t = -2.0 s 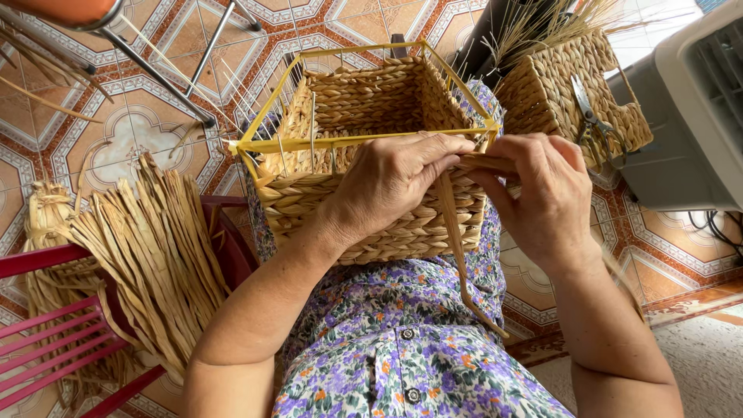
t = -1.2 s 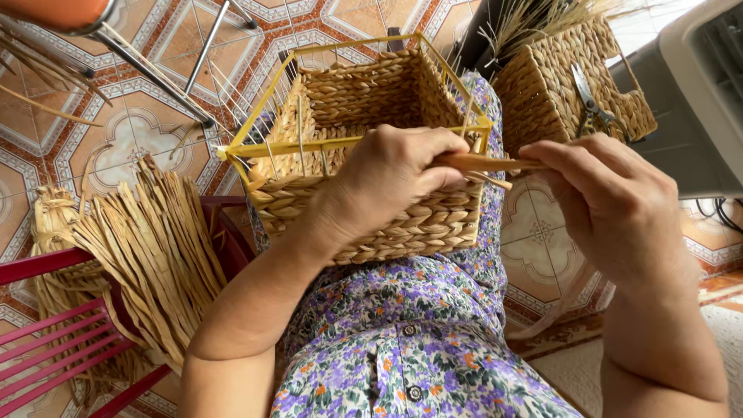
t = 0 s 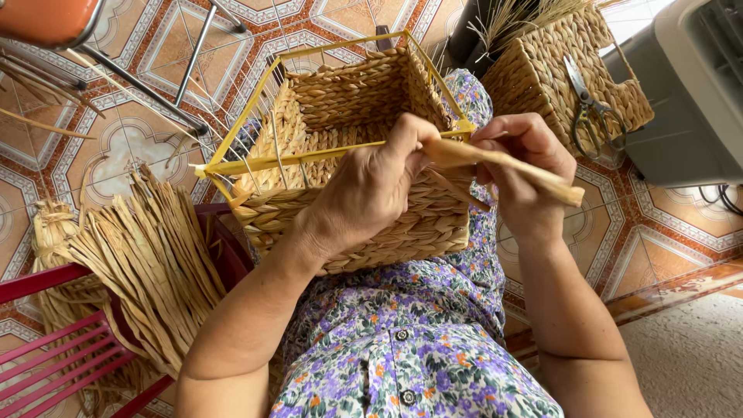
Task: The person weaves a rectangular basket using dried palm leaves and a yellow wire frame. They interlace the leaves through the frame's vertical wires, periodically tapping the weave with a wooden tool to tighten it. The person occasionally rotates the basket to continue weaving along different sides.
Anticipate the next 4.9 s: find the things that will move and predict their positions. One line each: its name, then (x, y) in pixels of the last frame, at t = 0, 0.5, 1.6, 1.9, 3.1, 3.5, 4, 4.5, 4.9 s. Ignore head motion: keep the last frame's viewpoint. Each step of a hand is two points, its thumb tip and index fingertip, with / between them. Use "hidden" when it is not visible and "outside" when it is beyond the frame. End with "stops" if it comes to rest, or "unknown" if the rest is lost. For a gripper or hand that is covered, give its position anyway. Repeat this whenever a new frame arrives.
long dried palm leaf strand: (464, 192) (490, 164) (497, 180) (481, 180) (490, 201) (482, 205) (486, 205) stops
short dried palm leaf strand: (505, 163) (455, 205) (602, 114) (493, 101) (415, 45) (356, 97) (435, 144) (531, 101) (550, 122)
left hand: (427, 149)/(435, 142) (456, 166)/(467, 148) (466, 164)/(462, 144) (466, 172)/(451, 151) (459, 135)/(453, 120) (408, 169)/(379, 126) (454, 176)/(424, 145) (461, 173)/(437, 136) (457, 153)/(440, 143)
right hand: (473, 145)/(484, 136) (501, 176)/(510, 150) (490, 157)/(489, 140) (472, 146)/(477, 131) (472, 117)/(494, 109) (488, 131)/(487, 117) (514, 128)/(501, 116) (545, 110)/(536, 99) (595, 111)/(590, 113)

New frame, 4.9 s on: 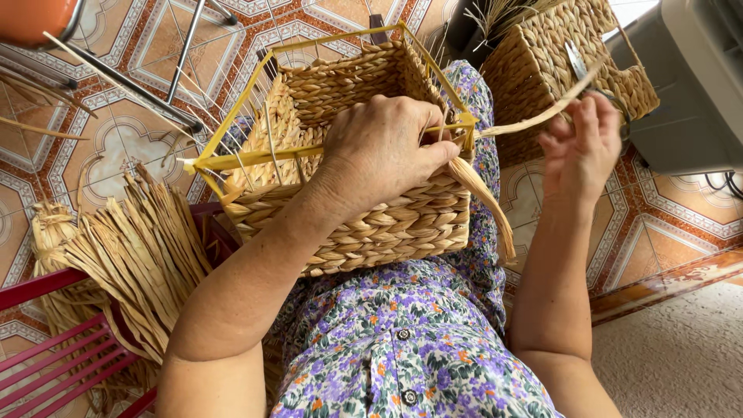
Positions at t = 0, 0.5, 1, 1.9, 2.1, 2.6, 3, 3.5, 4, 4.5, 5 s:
long dried palm leaf strand: (490, 203) (508, 234) (507, 233) (518, 176) (494, 134) (455, 53) (396, 101) (349, 155) (376, 165) (333, 123) (321, 127)
short dried palm leaf strand: (551, 110) (499, 102) (495, 99) (507, 118) (482, 116) (406, 81) (357, 155) (310, 168) (313, 169) (273, 150) (252, 143)
left hand: (453, 151)/(435, 140) (453, 151)/(444, 138) (402, 181)/(397, 162) (449, 161)/(458, 160) (500, 166)/(453, 153) (377, 119)/(347, 141) (234, 156)/(233, 148) (236, 149)/(214, 125) (239, 140)/(231, 139) (245, 146)/(236, 139) (229, 134)/(224, 134)
right hand: (599, 99)/(594, 101) (476, 140)/(479, 127) (494, 139)/(494, 139) (521, 180)/(521, 165) (489, 121)/(486, 113) (492, 151)/(496, 128) (545, 116)/(541, 102) (491, 145)/(501, 124) (483, 191)/(466, 147) (298, 159)/(284, 141) (255, 148)/(248, 137)

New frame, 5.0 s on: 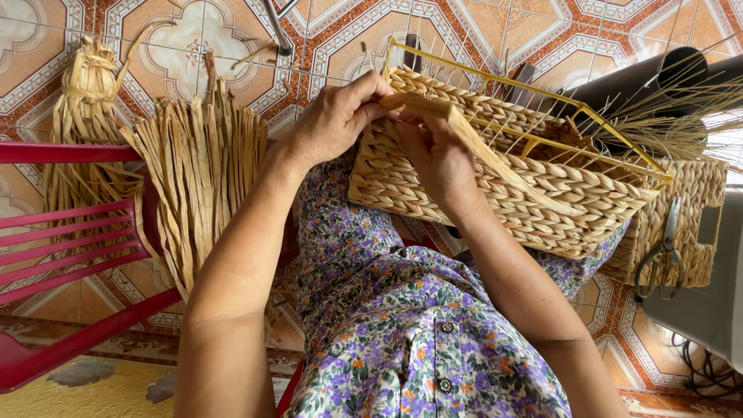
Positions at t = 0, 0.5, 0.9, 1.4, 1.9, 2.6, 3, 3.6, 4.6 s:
long dried palm leaf strand: (482, 151) (488, 158) (529, 198) (515, 182) (499, 152) (471, 193) (592, 201) (576, 178) (541, 194)
short dried palm leaf strand: (409, 125) (410, 181) (408, 176) (454, 104) (422, 132) (505, 148) (465, 142) (449, 130) (456, 180)
left hand: (392, 104)/(390, 101) (404, 124)/(411, 115) (404, 101)/(407, 98) (416, 112)/(412, 114) (422, 111)/(421, 114) (425, 115)/(422, 101) (447, 122)/(436, 127) (435, 115)/(433, 110) (444, 123)/(450, 125)
right hand: (402, 129)/(403, 115) (468, 158)/(483, 142) (437, 176)/(456, 169) (462, 139)/(459, 133) (431, 142)/(439, 126) (464, 187)/(472, 174) (498, 160)/(499, 151) (455, 125)/(465, 112) (518, 202)/(530, 187)

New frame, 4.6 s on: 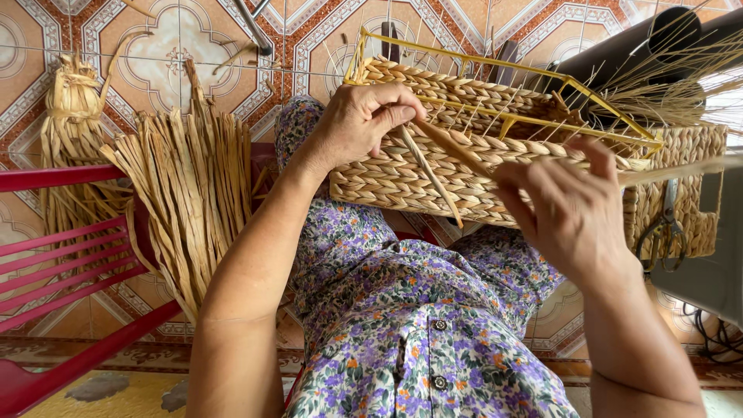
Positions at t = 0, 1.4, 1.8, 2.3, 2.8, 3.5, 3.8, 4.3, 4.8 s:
long dried palm leaf strand: (522, 180) (519, 206) (486, 180) (580, 204) (595, 114) (545, 154) (571, 160) (548, 186) (522, 192)
short dried palm leaf strand: (432, 174) (496, 138) (480, 139) (469, 140) (445, 143) (464, 162) (482, 154) (485, 113) (489, 139)
left hand: (413, 116)/(421, 117) (431, 104)/(423, 112) (440, 113)/(444, 111) (446, 130)/(442, 118) (443, 115)/(438, 115) (441, 110)/(442, 101) (459, 143)/(460, 132) (455, 119)/(451, 120) (470, 113)/(467, 116)
right hand: (496, 192)/(507, 176) (440, 138)/(443, 128) (491, 148)/(512, 143) (488, 161)/(496, 158) (457, 131)/(460, 128) (516, 157)/(534, 160) (502, 159)/(506, 159) (467, 129)/(470, 123) (507, 149)/(527, 156)

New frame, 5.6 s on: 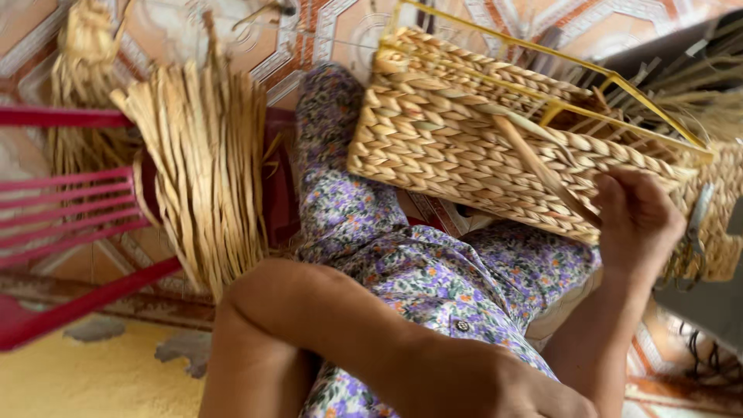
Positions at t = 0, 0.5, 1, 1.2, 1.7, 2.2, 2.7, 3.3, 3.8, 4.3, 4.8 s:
long dried palm leaf strand: (546, 174) (540, 178) (534, 177) (537, 177) (537, 177) (573, 193) (614, 224) (619, 234) (576, 221) (670, 168) (644, 137)
short dried palm leaf strand: (540, 131) (540, 131) (540, 131) (540, 131) (540, 131) (537, 139) (504, 119) (508, 120) hidden hidden hidden
broad dried palm leaf strand: hidden hidden (239, 135) (212, 145) (489, 221) (552, 208) (615, 194) (615, 198) (597, 198) (541, 157) (550, 151)
left hand: outside (247, 135)/(248, 127) (239, 166)/(241, 169) (212, 151)/(219, 152) (484, 227)/(483, 213) (507, 121)/(511, 106) (494, 123)/(496, 117) (489, 130)/(494, 125) (501, 118)/(498, 114) (523, 123)/(513, 120) (521, 113)/(515, 117)
right hand: (606, 181)/(604, 177) (615, 194)/(614, 198) (602, 188)/(600, 186) (618, 188)/(617, 180) (641, 232)/(630, 213) (686, 222)/(694, 216) (526, 141)/(537, 127) (520, 132)/(530, 104) (512, 130)/(530, 123) (560, 151)/(575, 138) (535, 138)/(545, 133)

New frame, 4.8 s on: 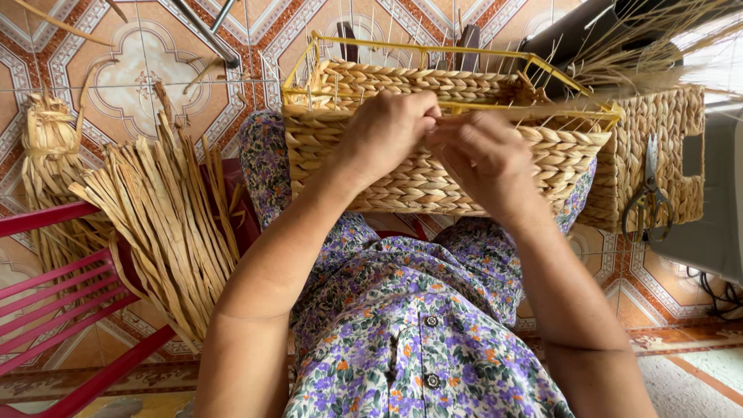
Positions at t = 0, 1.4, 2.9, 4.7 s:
long dried palm leaf strand: (540, 113) (597, 156) (494, 169) (507, 186)
broad dried palm leaf strand: (464, 145) (569, 103) (383, 37) (554, 97)
left hand: (433, 114)/(429, 119) (455, 138)/(453, 130) (446, 125)/(431, 113) (451, 118)/(452, 111)
right hand: (442, 139)/(447, 132) (512, 121)/(520, 98) (435, 99)/(422, 99) (567, 30)/(581, 13)

